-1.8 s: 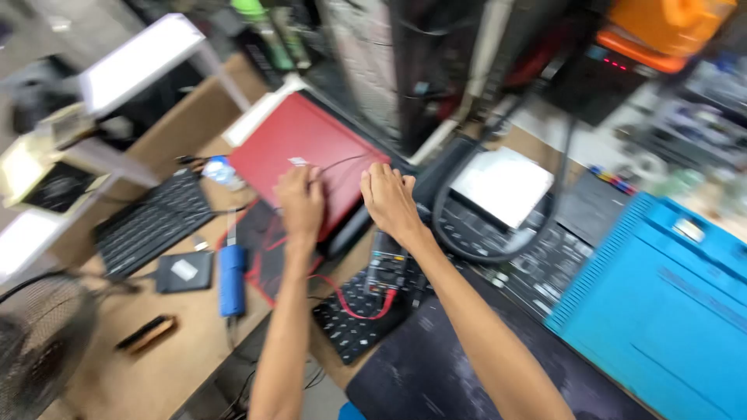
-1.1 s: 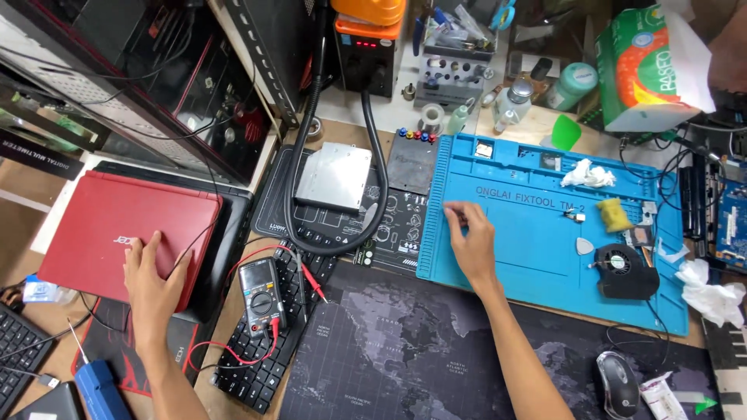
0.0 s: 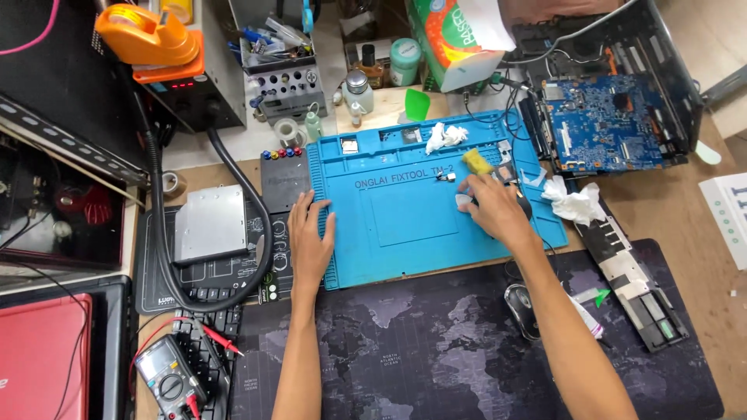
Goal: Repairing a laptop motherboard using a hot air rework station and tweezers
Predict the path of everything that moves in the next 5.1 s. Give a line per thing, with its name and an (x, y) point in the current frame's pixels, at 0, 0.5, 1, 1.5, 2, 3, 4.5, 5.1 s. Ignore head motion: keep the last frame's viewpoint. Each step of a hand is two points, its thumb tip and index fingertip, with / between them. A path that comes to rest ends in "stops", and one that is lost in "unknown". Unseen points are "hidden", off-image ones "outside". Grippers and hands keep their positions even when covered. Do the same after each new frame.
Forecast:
black cooling fan with heatsink: (518, 203) (518, 203) (518, 203) (518, 203) (518, 203) (499, 201) (224, 228) (213, 238)
small crumpled white tissue: (445, 138) (461, 131) (478, 125) stops
grey plastic pry pick: (463, 203) (432, 145) hidden hidden hidden hidden (458, 131) (458, 131)
small connector with short wires: (446, 176) (446, 176) (446, 176) (445, 177) (443, 146) stops
left hand: (334, 214)/(330, 205) (333, 214)/(331, 204) (333, 213)/(332, 205) (331, 213)/(331, 205) (333, 214)/(332, 204) (322, 228)/(327, 218) (197, 304)/(178, 287) (256, 277)/(269, 260)
right hand: (466, 207)/(462, 191) (433, 136)/(430, 132) (474, 124)/(475, 124) (449, 187)/(447, 176) (449, 144)/(447, 134) (488, 217)/(516, 187) (211, 250)/(225, 214) (376, 259)/(366, 244)

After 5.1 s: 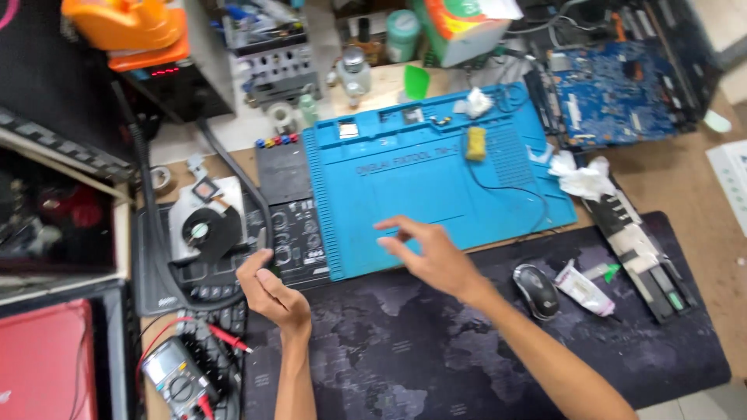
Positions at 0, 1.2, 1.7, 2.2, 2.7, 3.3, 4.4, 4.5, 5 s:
blue laptop motherboard: (609, 93) (591, 94) (528, 178) (399, 222) (356, 204) (352, 198) (357, 203) (363, 214) (386, 252)
left hand: (259, 271)/(272, 253) (448, 228)/(437, 204) (447, 223)/(465, 211) (324, 240)/(335, 234) (323, 261)/(328, 249) (331, 268)/(344, 256) (335, 239)/(341, 232) (338, 250)/(345, 240) (352, 293)/(356, 287)
right hand: (383, 246)/(372, 231) (559, 99)/(601, 61) (511, 231)/(524, 156) (451, 249)/(476, 193) (400, 192)/(405, 168) (399, 178)/(400, 162) (423, 194)/(417, 182) (434, 206)/(427, 194) (452, 245)/(444, 234)

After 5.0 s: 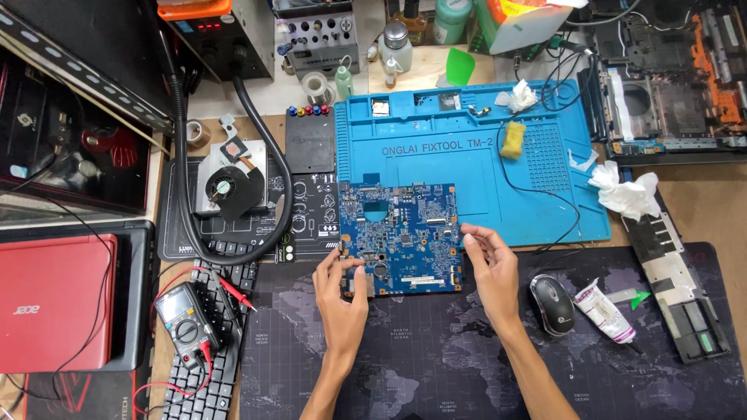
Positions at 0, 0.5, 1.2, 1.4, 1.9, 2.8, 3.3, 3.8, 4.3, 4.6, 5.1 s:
small flux bottle with white cap: (391, 72) (391, 72) (391, 72) (391, 72) (463, 169) (490, 180) (493, 183) (483, 169) (438, 186) (433, 192) (432, 195)
left hand: (358, 271)/(364, 265) (326, 224)/(336, 217) (337, 166)/(350, 163) (340, 166)/(351, 162) (342, 167)/(354, 164) (349, 170)/(361, 166) stops
right hand: (468, 240)/(462, 228) (461, 248)/(456, 244) (403, 134)/(404, 117) (390, 98)/(387, 68) (468, 159)/(474, 140) (498, 164)/(486, 160) (529, 165)/(487, 176) (472, 176)/(477, 150) (421, 191)/(424, 176) (427, 192)/(422, 185) (422, 195)/(419, 190)

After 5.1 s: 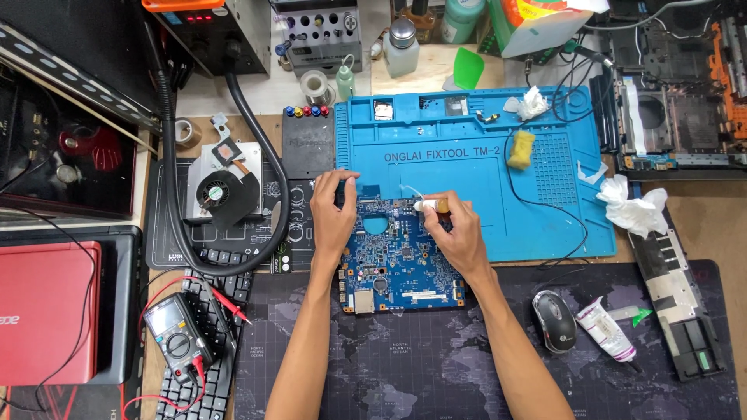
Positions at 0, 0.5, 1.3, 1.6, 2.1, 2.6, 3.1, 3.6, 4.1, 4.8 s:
small flux bottle with white cap: (434, 205) (434, 206) (436, 206) (438, 206) (441, 204) (435, 204) (438, 204) (449, 198) (417, 211) (400, 233)
left hand: (350, 179)/(360, 178) (350, 180)/(361, 179) (350, 180)/(361, 179) (350, 179)/(361, 178) (350, 180)/(361, 178) (350, 180)/(361, 177) (350, 180)/(361, 178) (349, 182)/(361, 180) (399, 220)/(403, 196) (409, 246)/(410, 217)
right hand: (426, 208)/(423, 203) (425, 206)/(423, 203) (427, 206)/(425, 203) (429, 206)/(427, 203) (432, 204)/(428, 199) (427, 205)/(423, 199) (431, 203)/(426, 200) (443, 204)/(448, 184) (411, 222)/(418, 201) (450, 221)/(446, 210)

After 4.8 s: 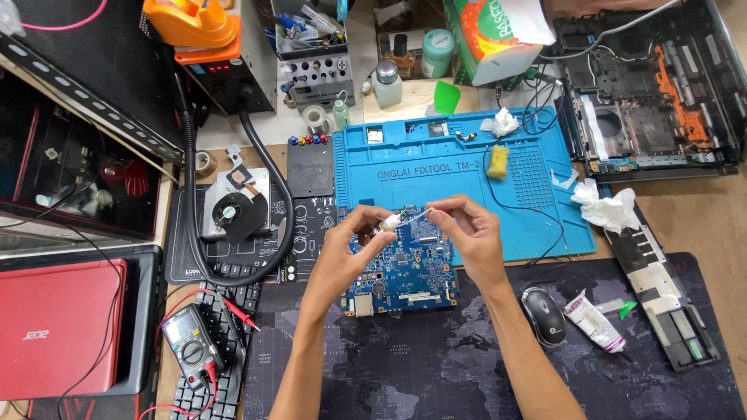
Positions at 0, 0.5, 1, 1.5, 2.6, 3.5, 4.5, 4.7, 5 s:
small flux bottle with white cap: (386, 225) (390, 233) (389, 233) (388, 233) (407, 229) (420, 110) (414, 99) stops
left hand: (395, 237)/(395, 213) (398, 242)/(401, 223) (395, 240)/(400, 223) (393, 240)/(398, 223) (407, 236)/(409, 211) (336, 200)/(344, 196) (339, 200)/(346, 198) (336, 203)/(343, 197) (323, 220)/(329, 207)
right hand: (430, 215)/(427, 207) (428, 224)/(419, 221) (426, 225)/(416, 224) (425, 227)/(416, 224) (411, 238)/(402, 220) (419, 105)/(425, 100) (393, 231)/(401, 205) (426, 250)/(430, 226) (422, 256)/(426, 236)

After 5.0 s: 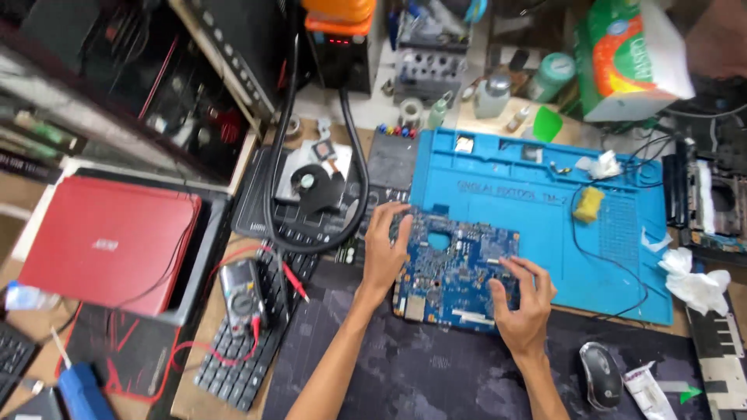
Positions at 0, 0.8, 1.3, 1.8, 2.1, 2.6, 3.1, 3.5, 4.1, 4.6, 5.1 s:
black hot air gun with hose: hidden hidden hidden (283, 29) (274, 18) (324, 27) (471, 236) (505, 284) (624, 282) (516, 289) (421, 301)
left hand: (407, 220)/(412, 208) (275, 260)/(256, 253) (289, 126)/(282, 110) (299, 68)/(275, 56) (282, 28)/(270, 25) (314, 68)/(297, 52) (429, 242)/(447, 213) (469, 283)/(501, 266) (385, 235)/(384, 212) (498, 342)/(491, 285) (427, 294)/(436, 290)
right hand: (493, 282)/(500, 263) (509, 277)/(505, 271) (342, 318)/(341, 288) (313, 308)/(318, 275) (312, 309)/(316, 277) (313, 312)/(314, 288) (444, 298)/(472, 271) (490, 302)/(495, 267) (618, 279)/(608, 262) (491, 304)/(519, 275) (461, 328)/(465, 294)

